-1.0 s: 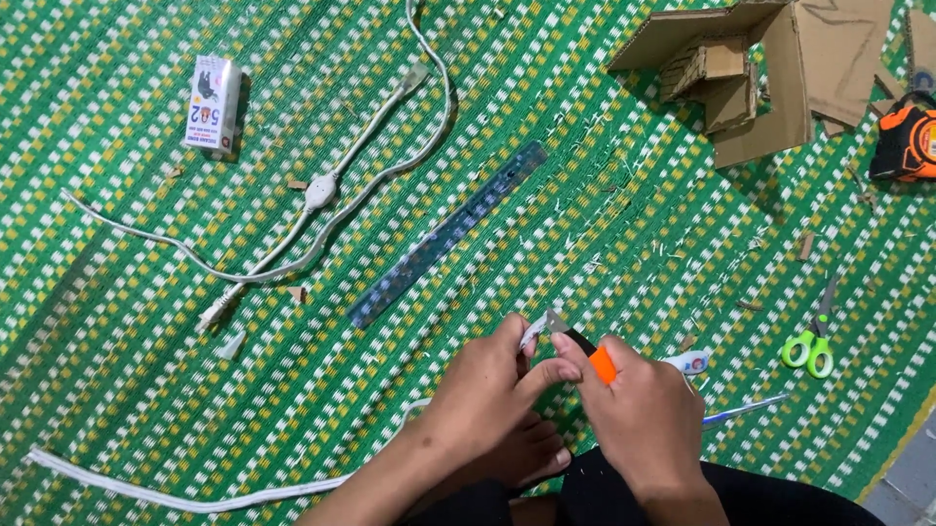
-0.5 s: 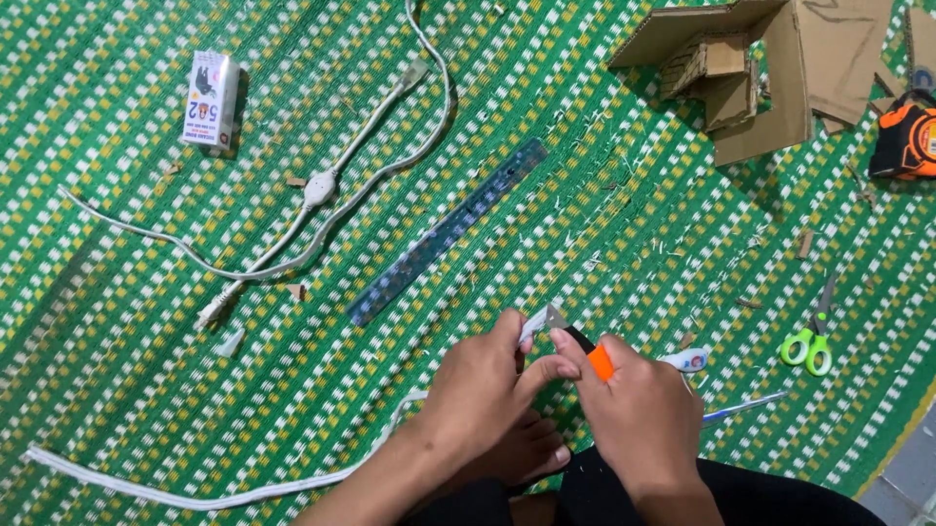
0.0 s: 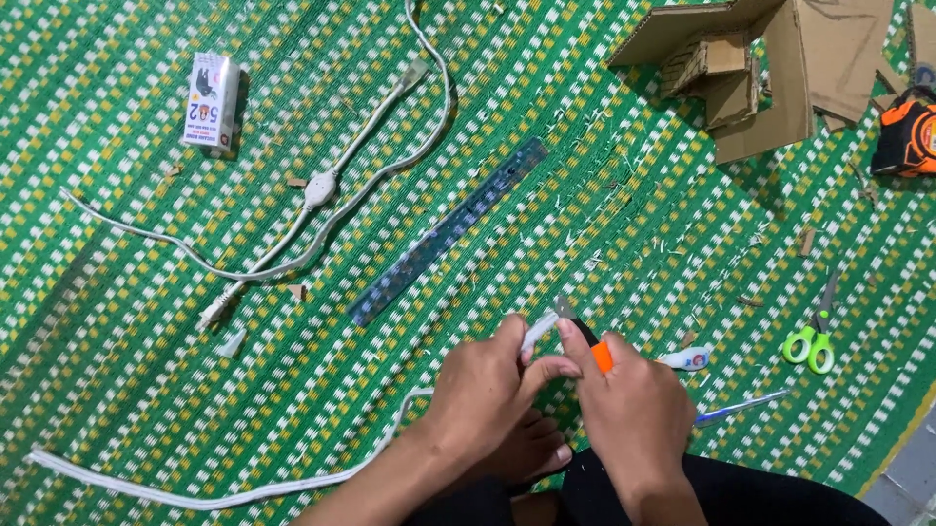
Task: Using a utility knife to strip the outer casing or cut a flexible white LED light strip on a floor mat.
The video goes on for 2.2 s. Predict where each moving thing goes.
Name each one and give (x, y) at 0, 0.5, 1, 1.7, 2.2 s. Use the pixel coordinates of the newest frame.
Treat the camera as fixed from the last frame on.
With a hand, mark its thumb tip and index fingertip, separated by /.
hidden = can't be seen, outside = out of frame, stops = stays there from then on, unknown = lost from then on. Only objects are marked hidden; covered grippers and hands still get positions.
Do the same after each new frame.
orange and black utility knife: (594, 348) (594, 354) (589, 354) (597, 362) (595, 377)
right hand: (567, 333)/(607, 398) (564, 347)/(599, 406) (560, 347)/(611, 406) (574, 357)/(591, 407) (575, 381)/(590, 414)

